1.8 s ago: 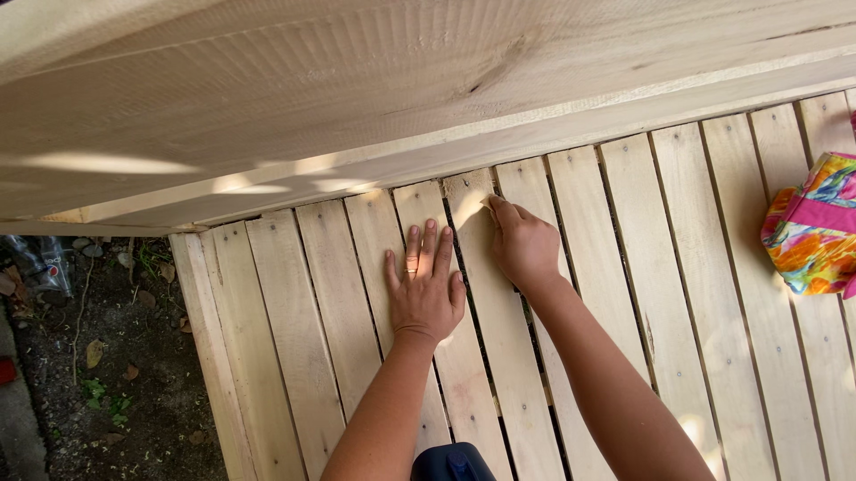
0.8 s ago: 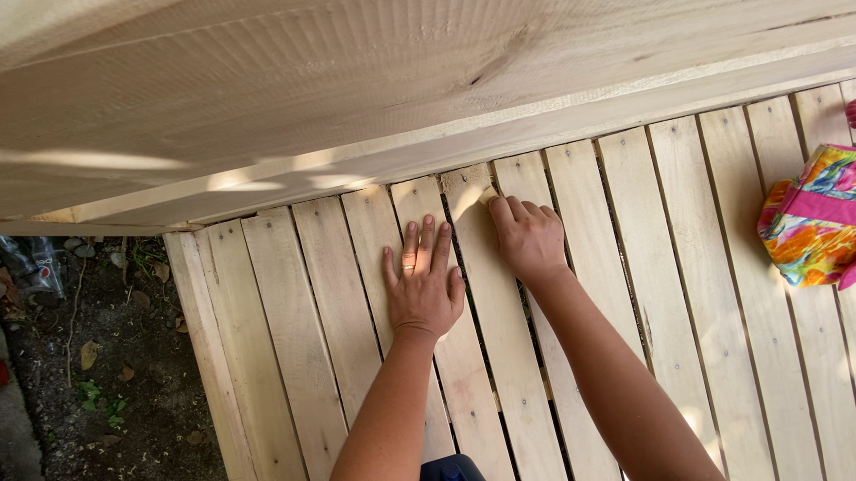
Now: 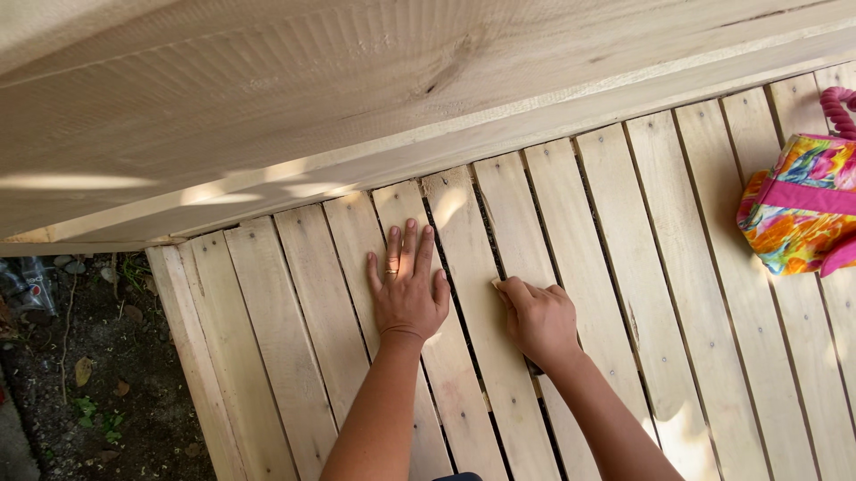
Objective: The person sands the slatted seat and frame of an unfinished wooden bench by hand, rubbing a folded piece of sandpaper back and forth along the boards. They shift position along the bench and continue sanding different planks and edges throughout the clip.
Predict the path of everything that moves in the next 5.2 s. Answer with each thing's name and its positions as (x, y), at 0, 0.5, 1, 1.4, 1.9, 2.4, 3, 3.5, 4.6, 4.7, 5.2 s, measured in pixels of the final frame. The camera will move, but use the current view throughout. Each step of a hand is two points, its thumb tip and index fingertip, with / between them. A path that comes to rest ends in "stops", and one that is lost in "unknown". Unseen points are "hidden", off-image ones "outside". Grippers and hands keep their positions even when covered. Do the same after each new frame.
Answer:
folded black and tan sandpaper: (506, 297) (522, 325) (542, 377) (561, 349) (557, 354) (546, 375) (529, 450) (533, 451) (540, 387) (555, 374) (542, 377)
left hand: (437, 272)/(427, 226) (435, 272)/(424, 225) (434, 267)/(422, 222) (456, 342)/(456, 307) (462, 349)/(463, 332) (480, 406)/(479, 329) (438, 322)/(420, 280) (448, 320)/(439, 278) stops
right hand: (502, 285)/(502, 289) (497, 271)/(503, 277) (526, 326)/(524, 321) (574, 310)/(570, 308) (560, 316)/(562, 306) (543, 336)/(544, 325) (506, 391)/(501, 383) (506, 383)/(504, 376) (547, 332)/(551, 322) (561, 329)/(563, 316) (534, 324)/(539, 321)

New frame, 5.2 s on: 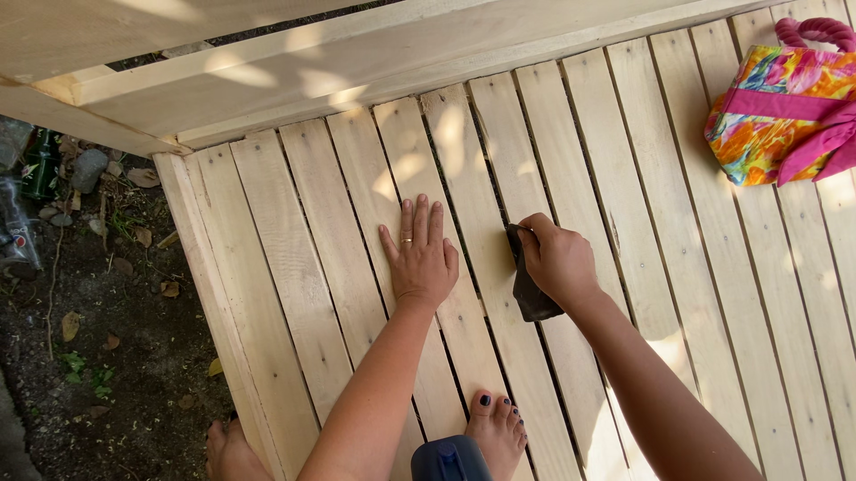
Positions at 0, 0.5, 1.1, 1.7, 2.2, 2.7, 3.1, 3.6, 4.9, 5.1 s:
folded black and tan sandpaper: (530, 281) (507, 231) (495, 221) (485, 231) (483, 225) (475, 205) (473, 203) (488, 227) (498, 250) (545, 230)
left hand: (444, 242)/(435, 203) (440, 248)/(432, 206) (436, 254)/(428, 212) (436, 255)/(428, 213) (436, 255)/(428, 214) (435, 255)/(426, 215) (434, 255)/(425, 215) (431, 256)/(422, 217) (484, 195)/(489, 217) (448, 204)/(438, 191)
right hand: (522, 232)/(527, 231) (502, 240)/(511, 235) (506, 239)/(514, 238) (507, 250)/(504, 236) (506, 246)/(502, 232) (497, 236)/(499, 225) (494, 230)/(496, 218) (505, 253)/(505, 239) (494, 260)/(498, 266) (529, 246)/(537, 260)

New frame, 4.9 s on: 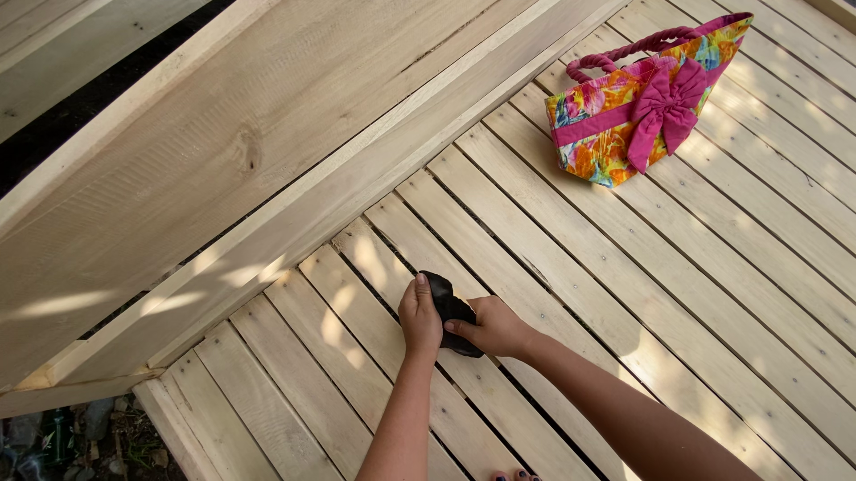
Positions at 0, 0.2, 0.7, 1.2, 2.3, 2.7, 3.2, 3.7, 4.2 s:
folded black and tan sandpaper: (452, 314) (481, 280) (455, 286) (445, 302) (437, 335) (424, 333) (433, 324) (423, 367) (438, 392)
left hand: (419, 275)/(435, 290) (394, 296)/(385, 288) (403, 312)/(376, 283) (401, 314)/(382, 286) (381, 357)/(361, 327) (377, 355)/(361, 322) (353, 337)/(327, 310) stops
right hand: (450, 325)/(458, 328) (474, 299)/(489, 307) (457, 299)/(467, 300) (446, 307)/(450, 312) (446, 343)/(446, 332) (431, 349)/(429, 333) (429, 344)/(436, 347) (436, 373)/(424, 351) (443, 403)/(419, 361)

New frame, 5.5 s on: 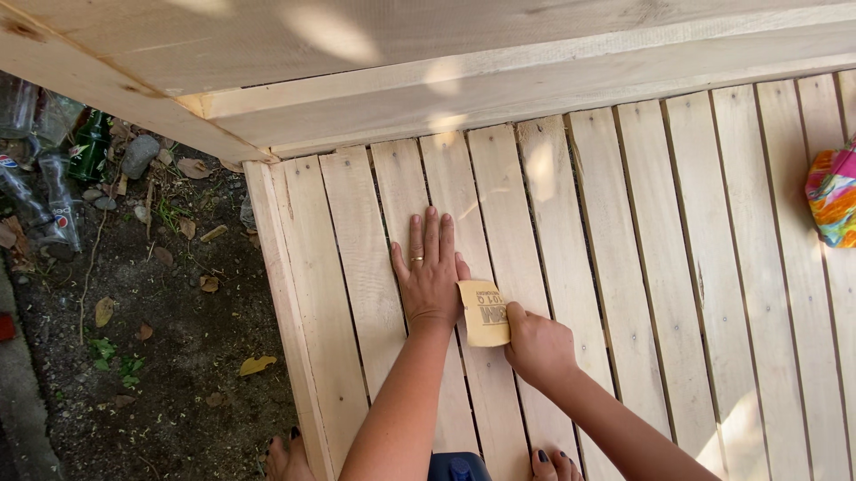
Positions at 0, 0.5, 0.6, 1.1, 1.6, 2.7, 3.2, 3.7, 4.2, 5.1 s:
folded black and tan sandpaper: (484, 313) (497, 282) (508, 268) (488, 237) (470, 235) (463, 253) (457, 230) (574, 229) (581, 236) (505, 262)
left hand: (459, 259)/(443, 213) (455, 260)/(442, 215) (454, 258)/(444, 215) (453, 258)/(441, 215) (454, 259)/(440, 215) (450, 265)/(440, 219) (446, 263)/(437, 221) (460, 235)/(458, 214) (512, 223)/(502, 251) (449, 245)/(440, 205)
right hand: (514, 329)/(516, 319) (518, 308)/(520, 300) (526, 293)/(530, 292) (502, 255)/(509, 249) (495, 260)/(493, 247) (485, 267)/(477, 235) (470, 251)/(473, 222) (564, 234)/(557, 235) (583, 237)/(569, 238) (502, 284)/(522, 241)

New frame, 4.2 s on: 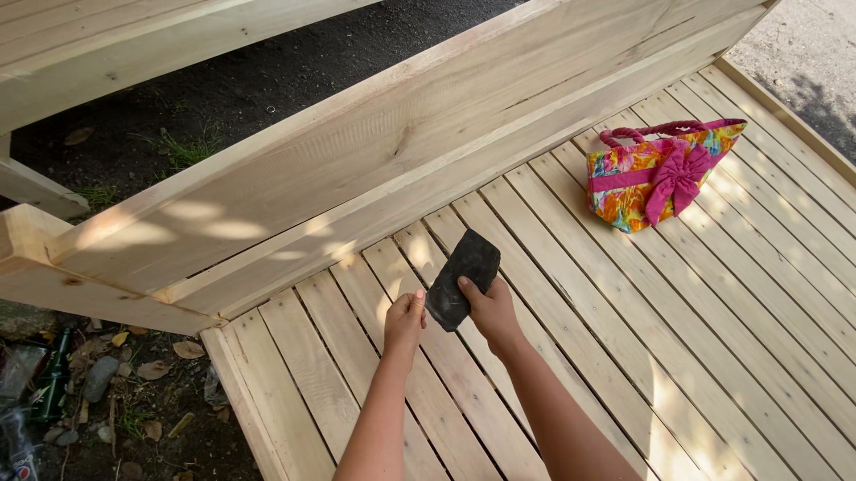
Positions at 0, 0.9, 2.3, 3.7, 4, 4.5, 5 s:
folded black and tan sandpaper: (461, 278) (433, 324) (448, 307) (461, 313) (482, 274) (472, 283) (471, 286)
left hand: (420, 291)/(424, 315) (386, 328)/(368, 301) (384, 333)/(367, 305) (382, 329)/(366, 301) (396, 320)/(386, 293) (409, 291)/(407, 293) (421, 306)/(419, 308)
right hand: (462, 277)/(456, 283) (437, 342)/(438, 303) (449, 328)/(449, 292) (471, 326)/(458, 294) (482, 289)/(484, 257) (470, 300)/(478, 269) (469, 304)/(477, 271)

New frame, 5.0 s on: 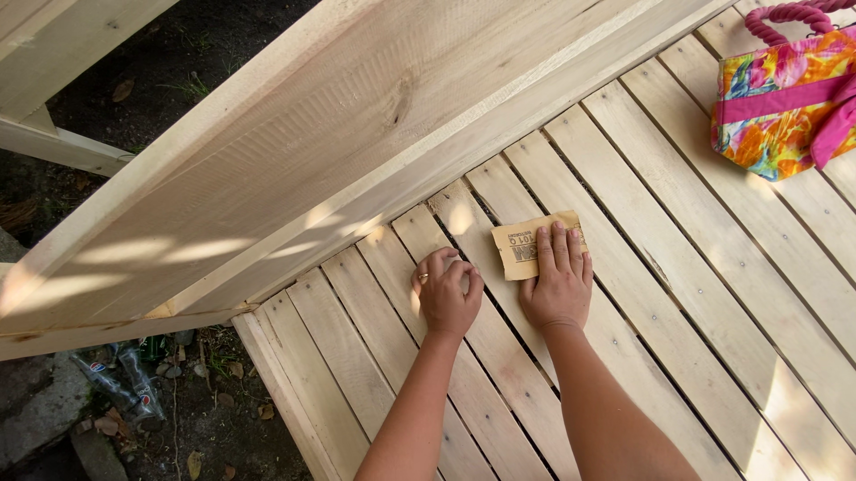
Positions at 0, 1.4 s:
left hand: (472, 271)/(470, 273) (458, 254)/(454, 256)

